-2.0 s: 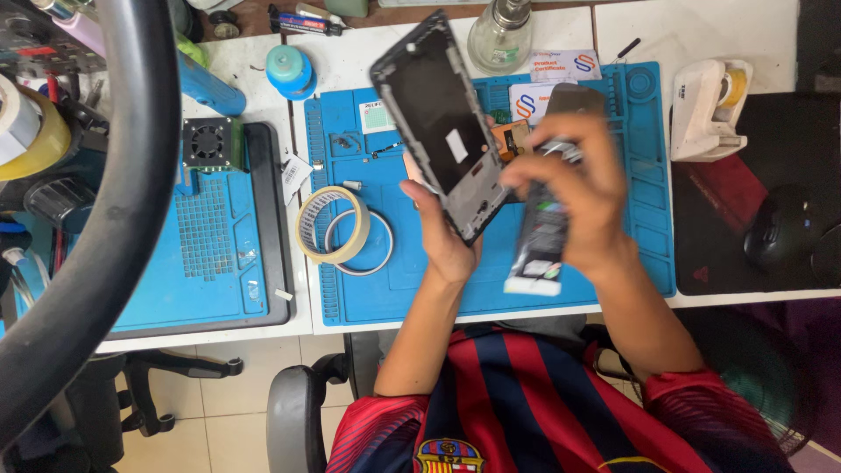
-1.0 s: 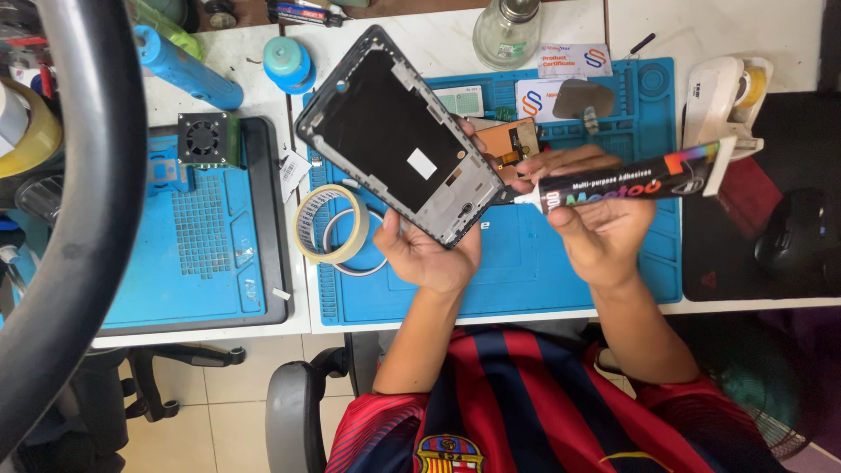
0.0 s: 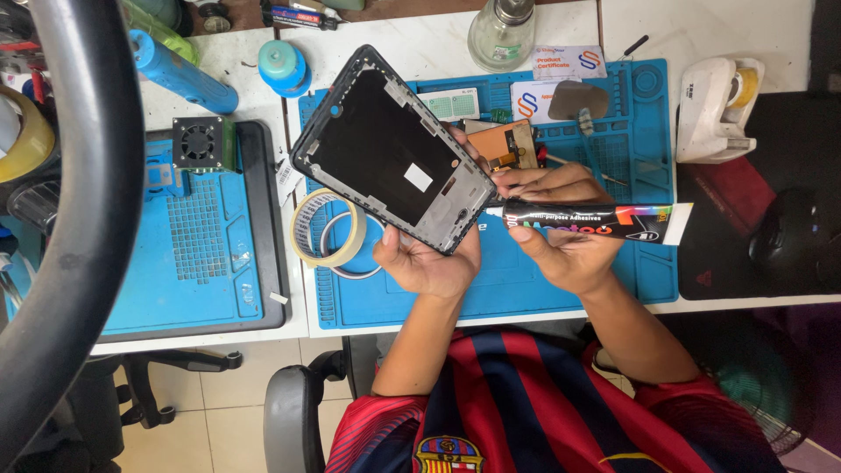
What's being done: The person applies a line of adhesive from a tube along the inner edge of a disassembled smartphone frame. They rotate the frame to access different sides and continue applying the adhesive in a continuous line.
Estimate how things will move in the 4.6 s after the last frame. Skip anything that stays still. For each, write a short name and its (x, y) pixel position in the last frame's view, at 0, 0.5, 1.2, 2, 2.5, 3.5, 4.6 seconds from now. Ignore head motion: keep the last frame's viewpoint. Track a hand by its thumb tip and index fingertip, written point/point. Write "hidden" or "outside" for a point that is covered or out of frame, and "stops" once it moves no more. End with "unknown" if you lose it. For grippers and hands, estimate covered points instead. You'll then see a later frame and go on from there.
black adhesive tube: (589, 219) (601, 214) (599, 216) (599, 215) (600, 214) (603, 212) (605, 208)
right hand: (508, 223)/(530, 199) (518, 217)/(540, 192) (515, 218)/(537, 197) (518, 215)/(538, 192) (521, 215)/(539, 193) (522, 211)/(540, 189) (524, 206)/(542, 187)

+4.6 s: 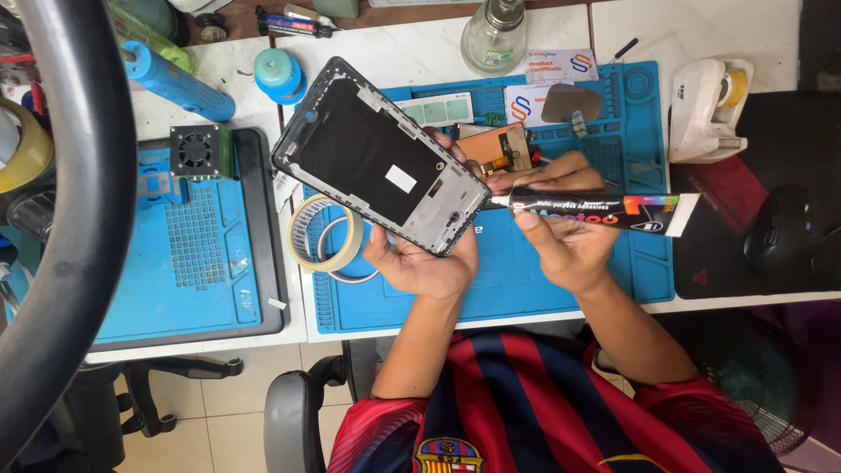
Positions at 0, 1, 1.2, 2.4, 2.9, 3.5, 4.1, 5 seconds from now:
black adhesive tube: (597, 209) (598, 210) (599, 209) (601, 210) (584, 223) (565, 235) (570, 233) (587, 219)
right hand: (517, 208)/(534, 189) (519, 208)/(538, 188) (519, 208)/(540, 189) (521, 206)/(540, 186) (506, 224)/(529, 201) (487, 240)/(508, 216) (492, 237)/(516, 216) (509, 217)/(528, 197)

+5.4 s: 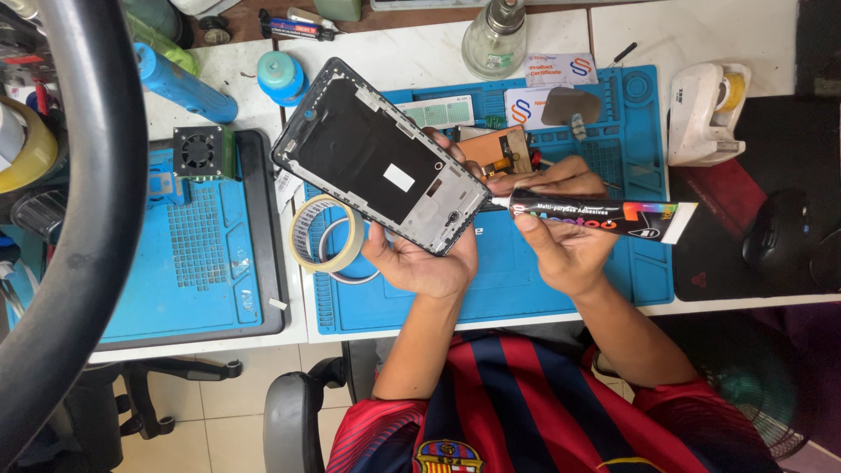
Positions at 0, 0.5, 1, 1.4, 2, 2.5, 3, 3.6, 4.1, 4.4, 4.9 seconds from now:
black and silver smartphone frame: (380, 156) (382, 146) (415, 114) (431, 118) (429, 123) (432, 123) (438, 124) (442, 122) stops
black adhesive tube: (597, 214) (625, 184) (650, 154) (620, 176) (605, 188) (606, 189) (608, 186) (608, 186) (609, 184) (609, 182) (660, 132)
left hand: (365, 226)/(399, 144) (363, 208)/(411, 136) (376, 167)/(437, 114) (381, 179)/(457, 129) (380, 187)/(455, 135) (384, 186)/(453, 139) (393, 187)/(453, 130) (398, 185)/(449, 132) (400, 186)/(453, 130) (400, 181)/(455, 138) (402, 190)/(461, 140)
right hand: (517, 211)/(534, 192) (557, 195)/(565, 173) (606, 194)/(590, 158) (537, 222)/(545, 188) (517, 223)/(532, 190) (518, 221)/(535, 191) (519, 217)/(534, 188) (520, 216)/(534, 187) (519, 212)/(534, 183) (522, 211)/(536, 181) (597, 189)/(587, 160)

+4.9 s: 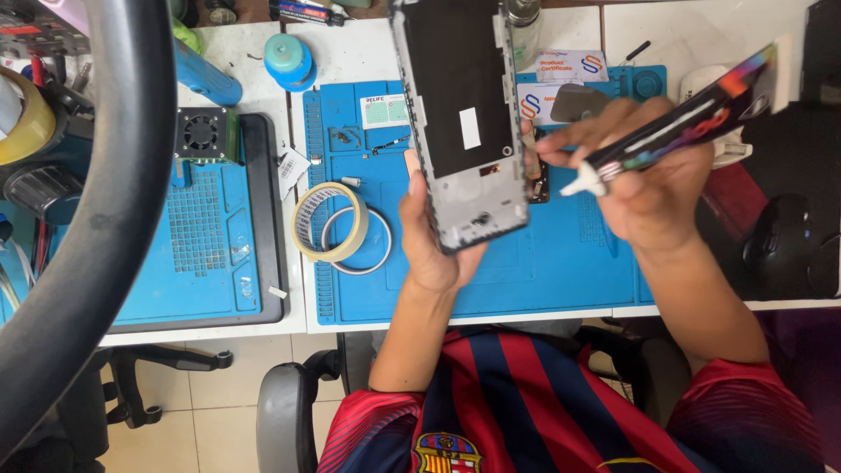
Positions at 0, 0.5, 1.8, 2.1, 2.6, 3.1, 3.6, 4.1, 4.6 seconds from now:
black and silver smartphone frame: (460, 113) (437, 172) (428, 209) (431, 215) (432, 217) (445, 184) (447, 177) (451, 173) (463, 161)
black adhesive tube: (681, 126) (701, 160) (696, 169) (695, 169) (695, 170) (701, 179) (701, 183) (703, 191) (703, 202)
left hand: (413, 179)/(474, 132) (421, 278)/(500, 141) (441, 349)/(513, 187) (445, 362)/(511, 194) (454, 369)/(508, 185) (410, 287)/(517, 162) (409, 271)/(518, 155) (393, 253)/(512, 167) (387, 222)/(510, 164)
right hand: (614, 182)/(604, 153) (706, 209)/(648, 178) (708, 228)/(645, 201) (706, 225)/(644, 199) (707, 226)/(644, 197) (713, 239)/(651, 209) (713, 241)/(649, 212) (697, 253)/(643, 218) (674, 269)/(633, 225)

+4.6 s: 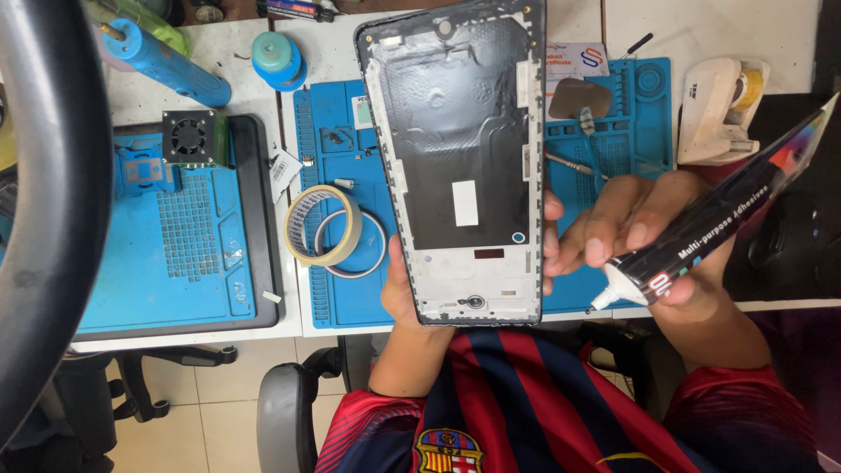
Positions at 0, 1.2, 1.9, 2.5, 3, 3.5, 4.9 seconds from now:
black and silver smartphone frame: (459, 171) (500, 126) (490, 123) (489, 123) (489, 125) (481, 127) (470, 130)
black adhesive tube: (712, 218) (694, 224) (631, 224) (621, 220) (620, 220) (610, 216) (604, 202)
left hand: (380, 236)/(509, 172) (414, 191)/(481, 164) (424, 179)/(482, 159) (428, 179)/(482, 158) (429, 182)/(484, 158) (424, 182)/(473, 156) (417, 178)/(462, 159)
right hand: (680, 288)/(637, 239) (590, 245)/(608, 193) (537, 239)/(551, 202) (533, 235)/(547, 195) (534, 239)/(547, 198) (532, 238)/(541, 198) (518, 229)/(535, 195)

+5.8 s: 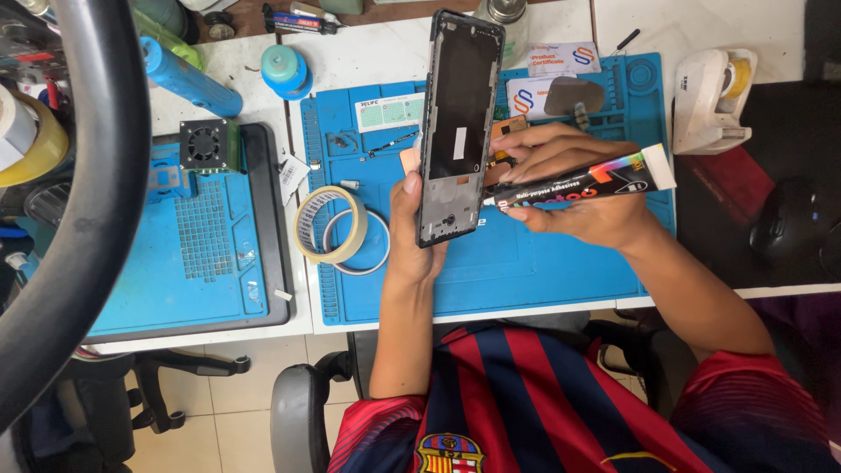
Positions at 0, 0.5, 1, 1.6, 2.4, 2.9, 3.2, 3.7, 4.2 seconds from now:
black adhesive tube: (582, 183) (584, 179) (587, 175) (590, 176) (593, 175) (595, 173) (598, 173) stops
right hand: (506, 218)/(517, 183) (511, 211)/(522, 178) (515, 208)/(524, 172) (514, 207)/(526, 172) (516, 202)/(528, 168) (520, 198)/(534, 165) (519, 199)/(534, 166) (520, 189)/(535, 162) (522, 191)/(539, 165)

